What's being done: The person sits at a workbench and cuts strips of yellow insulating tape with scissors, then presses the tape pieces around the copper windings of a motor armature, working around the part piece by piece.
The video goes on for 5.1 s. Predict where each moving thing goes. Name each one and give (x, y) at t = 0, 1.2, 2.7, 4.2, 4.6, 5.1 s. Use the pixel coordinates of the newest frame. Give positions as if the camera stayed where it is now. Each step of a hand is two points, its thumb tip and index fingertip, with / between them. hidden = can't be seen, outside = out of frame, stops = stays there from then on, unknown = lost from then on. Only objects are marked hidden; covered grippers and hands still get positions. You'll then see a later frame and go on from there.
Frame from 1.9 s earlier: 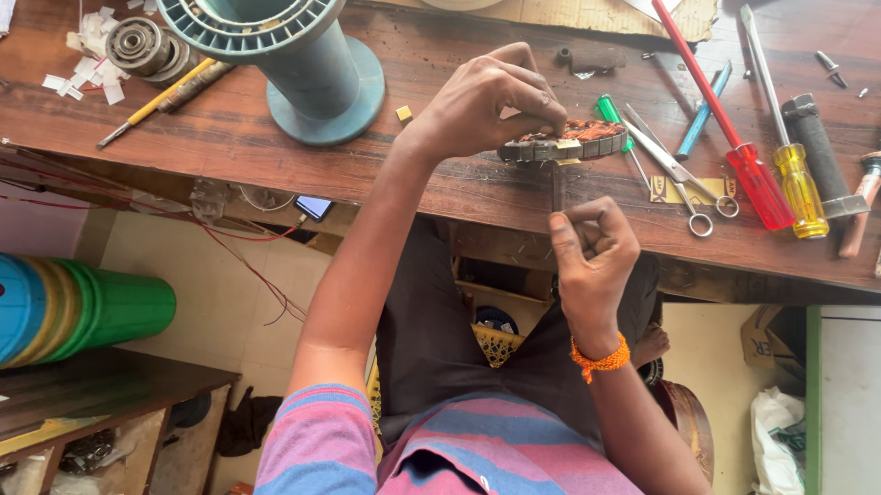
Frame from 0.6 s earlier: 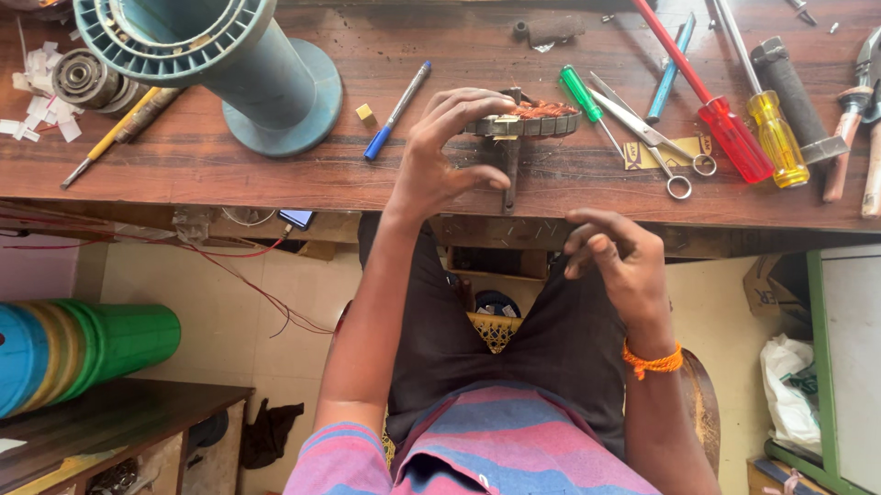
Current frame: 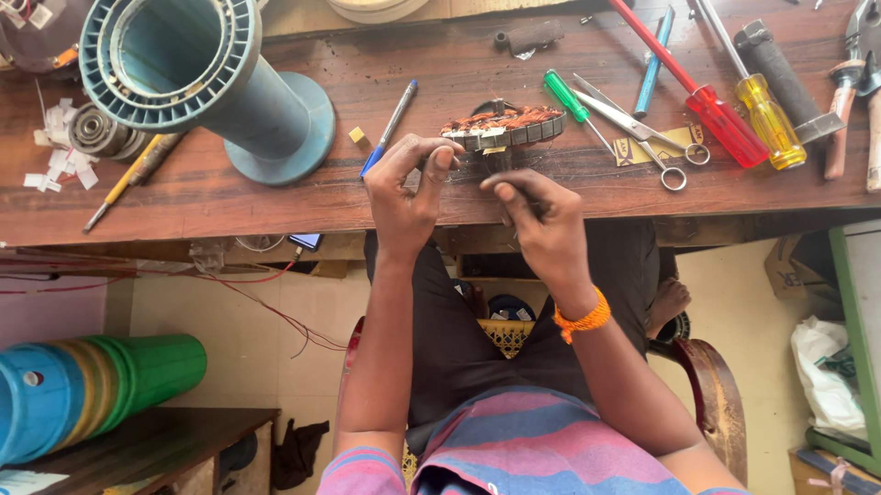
left hand: (448, 146)/(456, 146) (476, 124)/(539, 37) (512, 267)/(511, 204) (523, 148)/(518, 147) (471, 104)/(442, 87) (490, 106)/(500, 93)
right hand: (496, 188)/(486, 186) (571, 189)/(558, 195) (547, 169)/(523, 160) (507, 72)/(509, 63) (501, 59)/(507, 50) (508, 100)/(522, 90)

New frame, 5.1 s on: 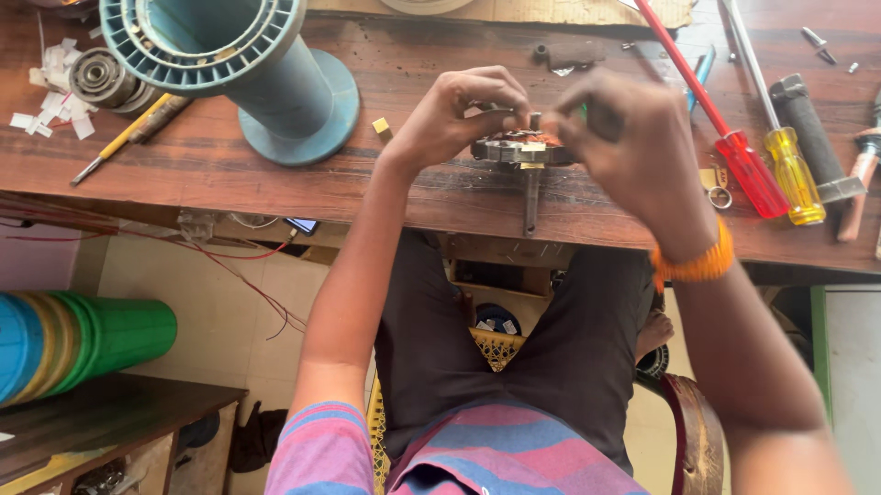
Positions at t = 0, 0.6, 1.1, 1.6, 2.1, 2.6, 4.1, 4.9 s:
left hand: (523, 123)/(535, 111) (516, 135)/(534, 124) (498, 174)/(502, 132) (489, 303)/(480, 298) (572, 354)/(566, 348) (589, 371)/(570, 354) (239, 176)/(138, 190) (281, 357)/(157, 393)
right hand: (544, 121)/(561, 114) (520, 220)/(525, 220) (561, 225)/(563, 233) (561, 222)/(557, 224) (582, 211)/(578, 214) (565, 249)/(569, 238) outside (582, 281)/(574, 271)

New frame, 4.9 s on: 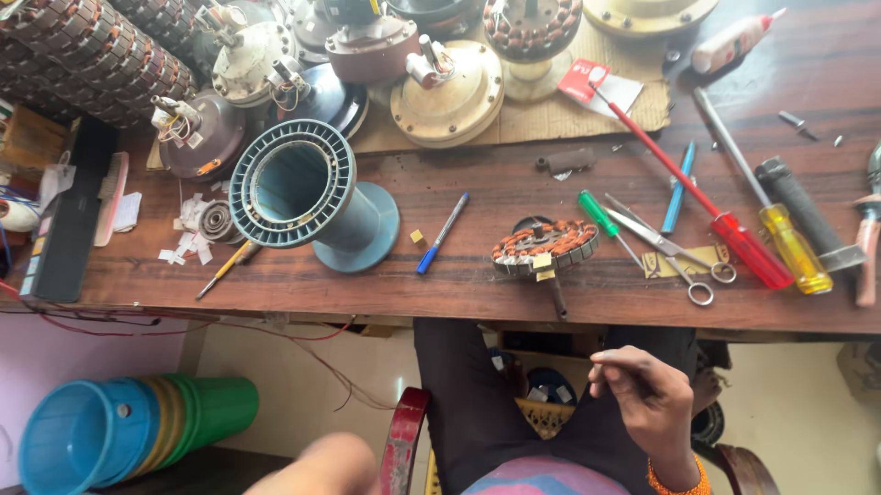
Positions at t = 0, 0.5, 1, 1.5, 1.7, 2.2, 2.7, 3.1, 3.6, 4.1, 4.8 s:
copper-wound motor armature with shaft: (545, 247) (545, 247) (545, 247) (545, 247) (545, 247) (545, 247) (545, 247) (545, 247) (558, 250) stops
left hand: (347, 468)/outside (505, 422)/(491, 373) (487, 374)/(492, 366) (522, 367)/(525, 360) (477, 331)/(479, 325) (509, 329)/(511, 321) (514, 377)/(516, 369) (533, 310)/(512, 279) (560, 276)/(555, 249) (564, 273)/(556, 248) (569, 273)/(559, 250)
right hand: (609, 364)/(600, 355) (600, 328)/(593, 322) (659, 331)/(654, 327) (662, 362)/(655, 357) (737, 371)/(727, 370) (721, 367)/(714, 366) (586, 314)/(587, 295) (572, 287)/(572, 288) (628, 275)/(618, 287) (613, 247)/(609, 253) (642, 293)/(636, 289)

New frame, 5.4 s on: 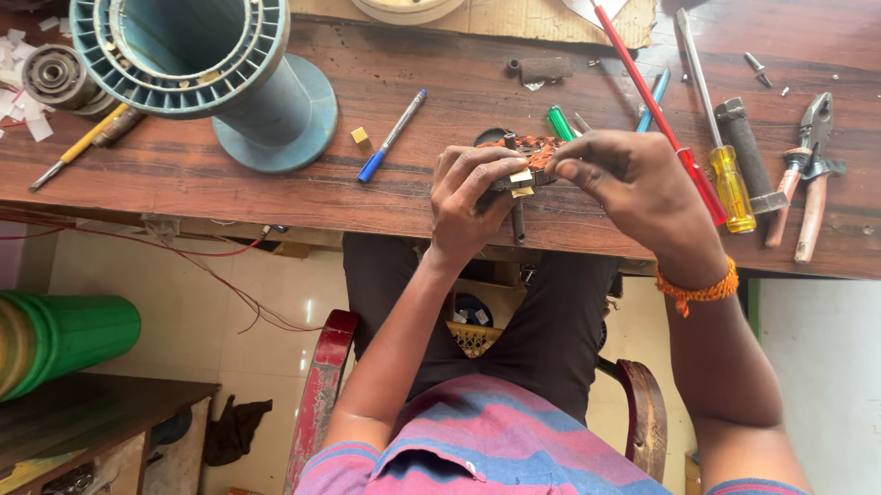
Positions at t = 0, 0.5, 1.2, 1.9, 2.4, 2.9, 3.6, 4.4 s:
left hand: (523, 189)/(521, 160) (525, 191)/(523, 161) (519, 154)/(514, 109) (498, 172)/(511, 159) (504, 205)/(506, 160) (526, 191)/(525, 157) (502, 206)/(486, 166) (442, 232)/(439, 228)
right hand: (557, 172)/(549, 161) (571, 155)/(561, 151) (513, 126)/(532, 116) (509, 212)/(517, 214) (528, 203)/(532, 205) (546, 202)/(550, 198) (558, 213)/(568, 202) (531, 191)/(540, 179)

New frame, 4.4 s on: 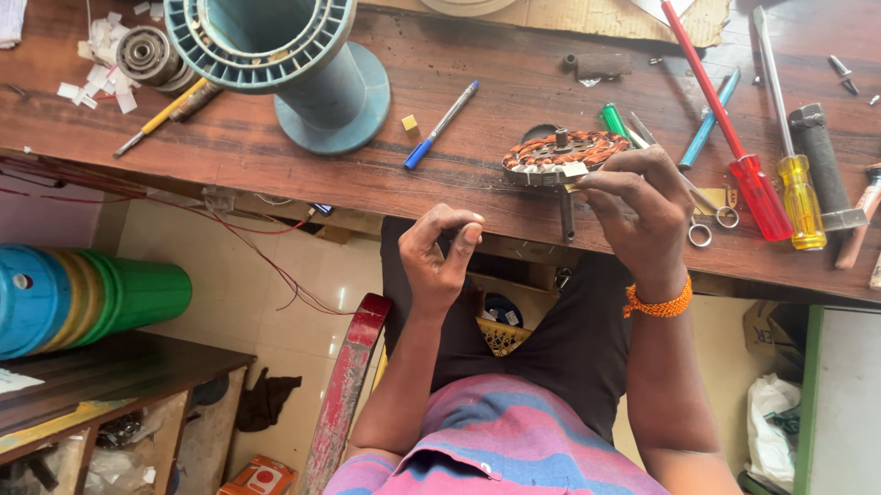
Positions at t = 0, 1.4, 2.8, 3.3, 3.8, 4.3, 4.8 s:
left hand: (482, 223)/(479, 218) (534, 188)/(525, 183) (541, 192)/(540, 170) (557, 182)/(548, 169) (557, 177)/(539, 167) (531, 136)/(536, 139) (541, 148)/(537, 142)
right hand: (577, 188)/(588, 176) (625, 227)/(594, 233) (636, 250)/(610, 244) (669, 234)/(621, 229) (664, 229)/(617, 226) (646, 219)/(613, 217) (561, 205)/(577, 175)

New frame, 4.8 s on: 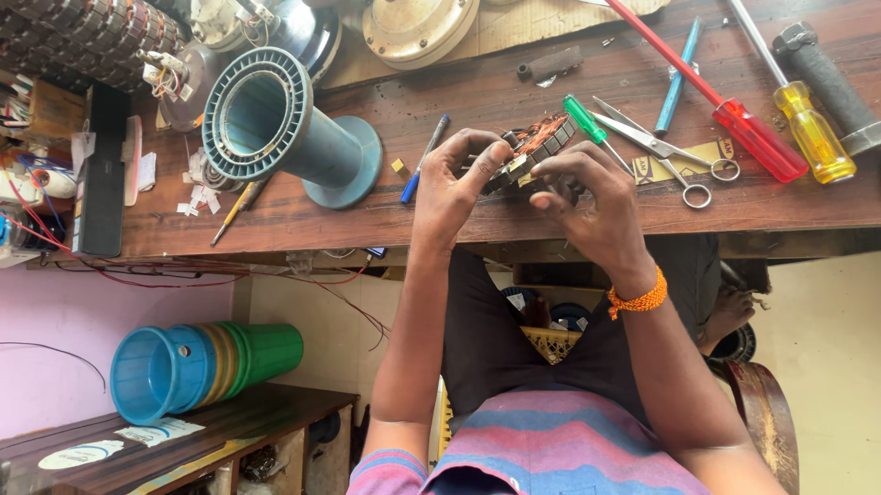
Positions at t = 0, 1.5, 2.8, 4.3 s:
left hand: (503, 151)/(504, 147) (524, 160)/(521, 142) (523, 178)/(509, 181) (482, 214)/(475, 206)
right hand: (525, 197)/(536, 166) (573, 224)/(561, 169) (575, 184)/(567, 183) (570, 185)/(565, 182)

